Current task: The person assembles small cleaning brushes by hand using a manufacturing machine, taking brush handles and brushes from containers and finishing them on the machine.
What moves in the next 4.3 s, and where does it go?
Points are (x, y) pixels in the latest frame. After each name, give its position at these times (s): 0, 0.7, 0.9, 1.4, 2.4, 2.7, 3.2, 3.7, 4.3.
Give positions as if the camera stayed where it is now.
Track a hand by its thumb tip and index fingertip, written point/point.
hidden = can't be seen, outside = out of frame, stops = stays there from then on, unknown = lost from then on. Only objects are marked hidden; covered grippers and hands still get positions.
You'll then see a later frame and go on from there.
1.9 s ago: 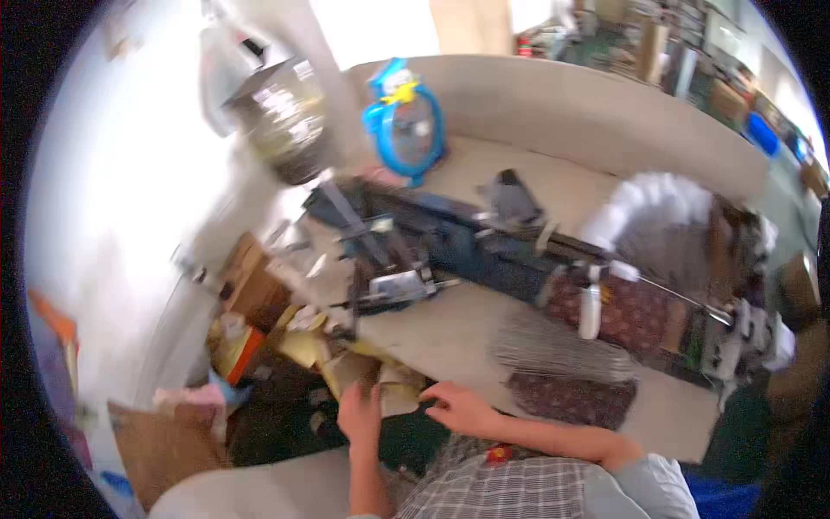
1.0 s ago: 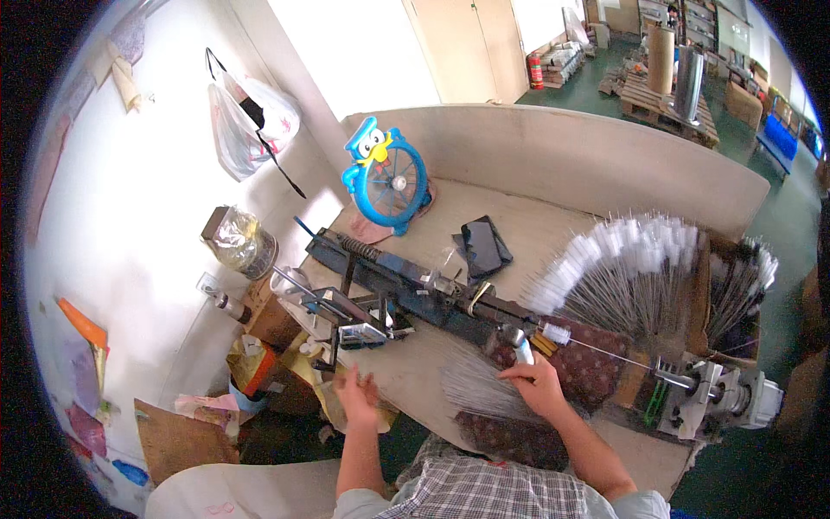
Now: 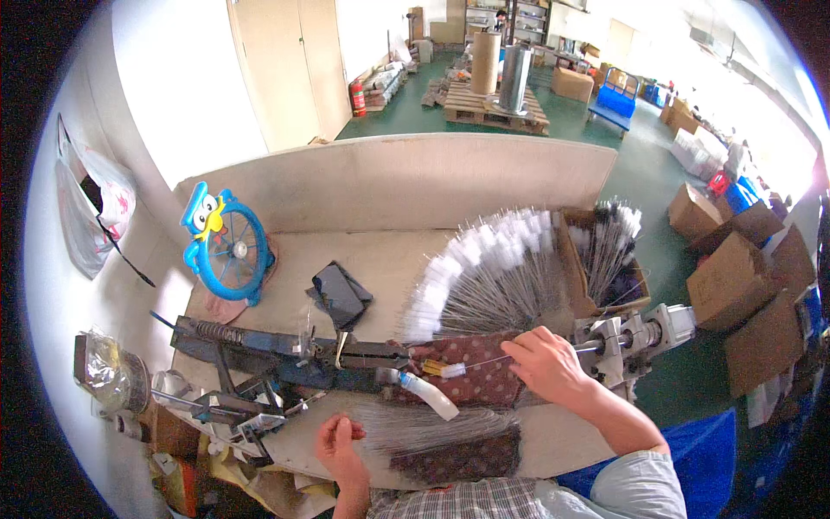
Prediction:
wire-stem cleaning brush: (499, 359) (489, 300) (453, 321) hidden hidden hidden hidden hidden hidden
wire-stem cleaning brush: hidden hidden hidden (471, 374) (484, 384) (553, 313) (506, 337) (501, 358) (459, 363)
left hand: (342, 422)/(342, 417) (453, 422)/(450, 419) (450, 417)/(447, 416) (472, 374)/(469, 366) (464, 405)/(460, 398) (457, 409)/(451, 391) (519, 334)/(522, 330) (521, 357)/(526, 355) (412, 395)/(443, 403)
right hand: (514, 363)/(508, 347) (510, 298)/(515, 285) (488, 326)/(475, 321) (475, 294)/(459, 295) (524, 370)/(524, 368) (593, 280)/(585, 272) (556, 332)/(550, 329) (558, 350)/(546, 344) (436, 370)/(433, 362)

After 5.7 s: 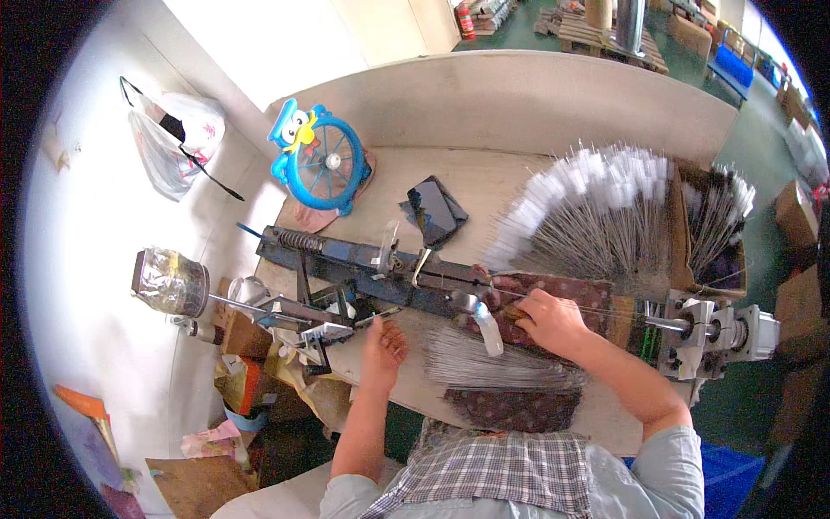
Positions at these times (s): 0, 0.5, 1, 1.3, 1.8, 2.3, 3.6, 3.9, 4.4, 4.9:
small yellow bristle guide tool: (516, 313) (537, 337) (569, 299) (573, 318) (526, 289) (505, 298) (523, 293) (522, 295) hidden hidden
tuft of white bristles: (388, 313) (392, 313) (536, 304) (552, 299) (513, 293) stops
left hand: (380, 321)/(392, 326) (377, 321)/(384, 324) (532, 315)/(537, 317) (545, 307)/(550, 310) (510, 302)/(518, 310) (481, 296)/(505, 290) (507, 303)/(507, 292) (511, 301)/(510, 291) (495, 301)/(507, 296) (503, 298)/(509, 291)
right hand: (520, 323)/(524, 308) (548, 345)/(546, 331) (580, 304)/(579, 291) (584, 322)/(580, 309) (528, 293)/(528, 283) (510, 311)/(515, 282) (534, 313)/(531, 295) (535, 312)/(529, 295) (520, 306)/(525, 278) (523, 311)/(519, 291)

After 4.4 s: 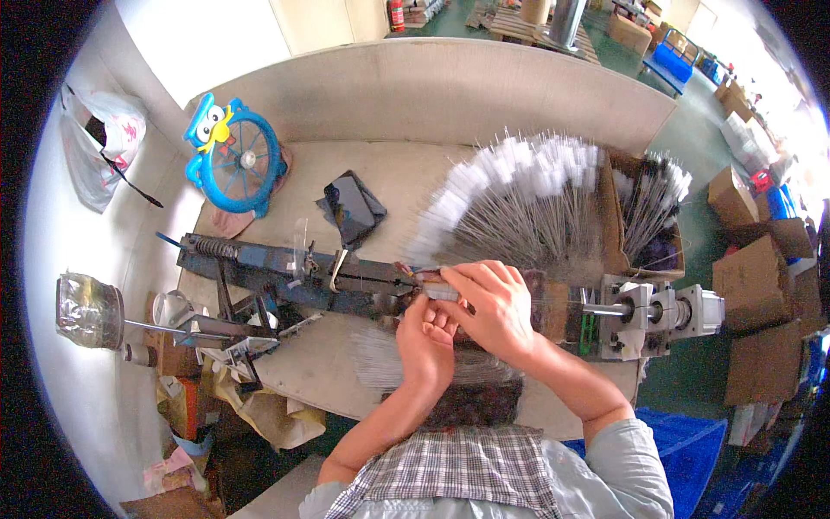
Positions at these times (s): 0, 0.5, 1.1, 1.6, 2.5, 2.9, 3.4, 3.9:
white-wrapped clamp lever: (423, 325) (423, 325) (423, 325) (423, 325) (423, 325) (441, 332) (347, 318) hidden
wire-stem cleaning brush: hidden hidden hidden hidden hidden (486, 362) (600, 228) (529, 293)
tuft of white bristles: (440, 291) (435, 287) (440, 284) (466, 289) (477, 293) (477, 293) (477, 293) hidden
left hand: (421, 299)/(433, 292) (429, 295)/(435, 287) (434, 296)/(437, 284) (400, 296)/(438, 286) (239, 373)/(253, 370) (447, 319)/(444, 321) (466, 369)/(478, 374) (515, 280)/(517, 265)
right hand: (449, 303)/(451, 273) (452, 308)/(446, 287) (463, 309)/(457, 284) (489, 312)/(489, 301) (536, 365)/(531, 361) (541, 364)/(533, 356) (636, 305)/(631, 283) (556, 309)/(561, 302)

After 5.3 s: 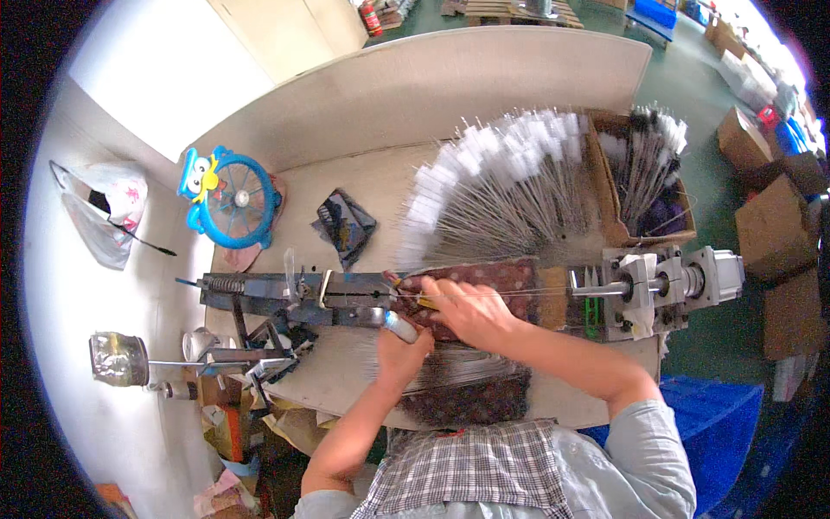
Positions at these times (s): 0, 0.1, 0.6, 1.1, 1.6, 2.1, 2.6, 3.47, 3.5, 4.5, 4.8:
small yellow bristle guide tool: (427, 302) (422, 303) (442, 310) (451, 310) (455, 330) (482, 287) (478, 296) (427, 289) (428, 288) (426, 292) hidden
tuft of white bristles: hidden hidden hidden (328, 333) (317, 341) (440, 303) (429, 296) (421, 295) stops
left hand: (435, 332)/(422, 330) (420, 337)/(408, 335) (304, 365)/(318, 366) (299, 378)/(306, 372) (308, 348)/(313, 350) (438, 316)/(446, 313) (426, 304)/(434, 302) (416, 304)/(429, 305) (418, 304)/(431, 305) (421, 300)/(420, 288) (418, 302)/(417, 291)
right hand: (440, 315)/(436, 292) (436, 312)/(429, 288) (456, 316)/(445, 306) (464, 310)/(456, 302) (485, 331)/(462, 318) (493, 292)/(490, 276) (490, 296)/(483, 280) (432, 291)/(435, 282) (431, 293)/(434, 284) (448, 307)/(440, 290) (436, 311)/(422, 292)

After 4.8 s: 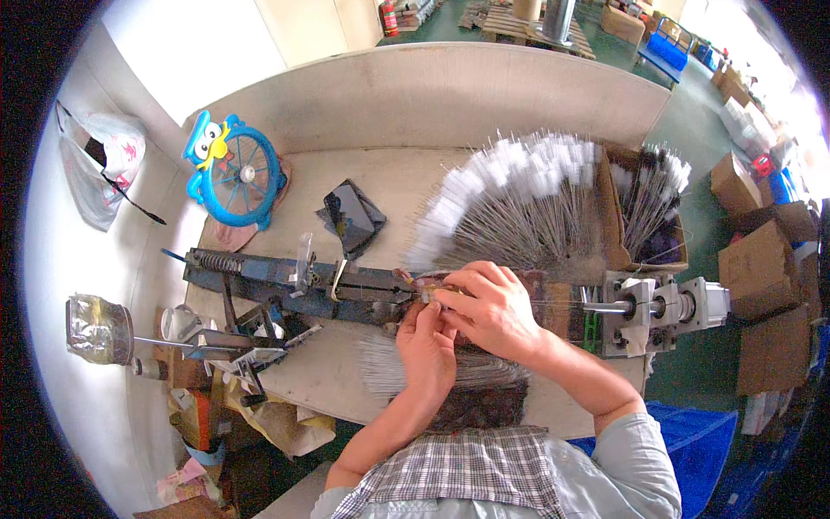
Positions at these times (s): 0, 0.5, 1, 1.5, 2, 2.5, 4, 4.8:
wire-stem cleaning brush: hidden hidden hidden hidden (495, 310) (513, 300) stops
folded metal wire stem: hidden hidden hidden hidden hidden hidden (470, 349) (503, 346)
tuft of white bristles: (431, 297) (433, 296) (434, 296) (438, 295) (439, 303) (460, 295) stops
left hand: (433, 305)/(432, 293) (422, 306)/(434, 295) (429, 304)/(432, 295) (427, 300)/(436, 294) (382, 309)/(430, 293) (365, 346)/(373, 330) outside outside
right hand: (452, 316)/(443, 294) (453, 315)/(448, 291) (457, 313)/(452, 293) (459, 310)/(456, 293) (482, 319)/(483, 309) (502, 352)/(499, 341) (503, 354)/(502, 349) (560, 359)/(556, 345)

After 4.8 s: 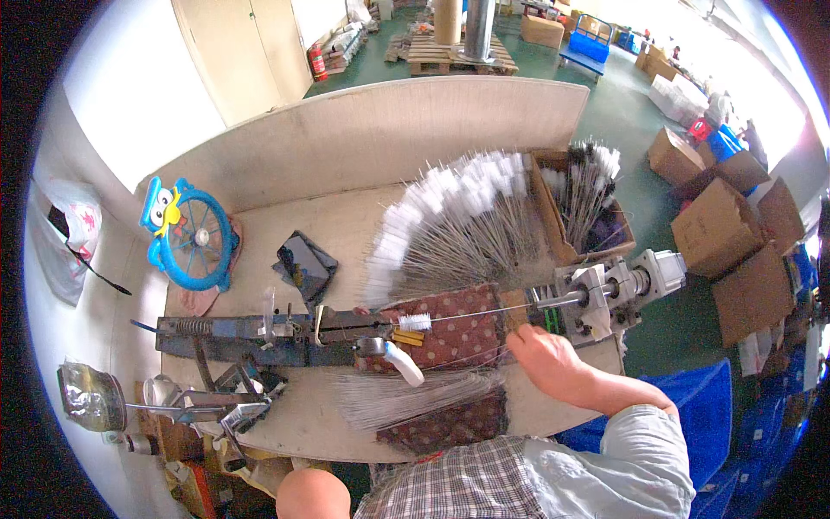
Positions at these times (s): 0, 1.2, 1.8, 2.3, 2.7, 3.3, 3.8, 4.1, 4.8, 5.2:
white-wrapped clamp lever: (403, 365) (365, 373) (339, 374) (391, 365) (377, 362) (387, 365) stops
small yellow bristle guide tool: (409, 337) (409, 337) (409, 337) (409, 337) (395, 339) (413, 342) (427, 345) (436, 356) (445, 321) (454, 320)
folded metal wire stem: (469, 362) (452, 297) (466, 318) (472, 314) (443, 320) stops
left hand: outside (341, 363)/(379, 369) (315, 369)/(357, 371) (401, 362)/(397, 367) (406, 367)/(395, 368) (243, 458)/(240, 457) (281, 389)/(294, 390) (287, 390)/(296, 391) (274, 392)/(290, 393) (289, 390)/(293, 391)
right hand: (527, 360)/(520, 348) (519, 296)/(515, 289) (386, 333)/(387, 327) (391, 329)/(386, 324) (407, 349)/(398, 329) (420, 350)/(413, 335) (441, 346)/(429, 337) (453, 351)/(435, 345) (461, 322)/(454, 308) (471, 320)/(464, 306)

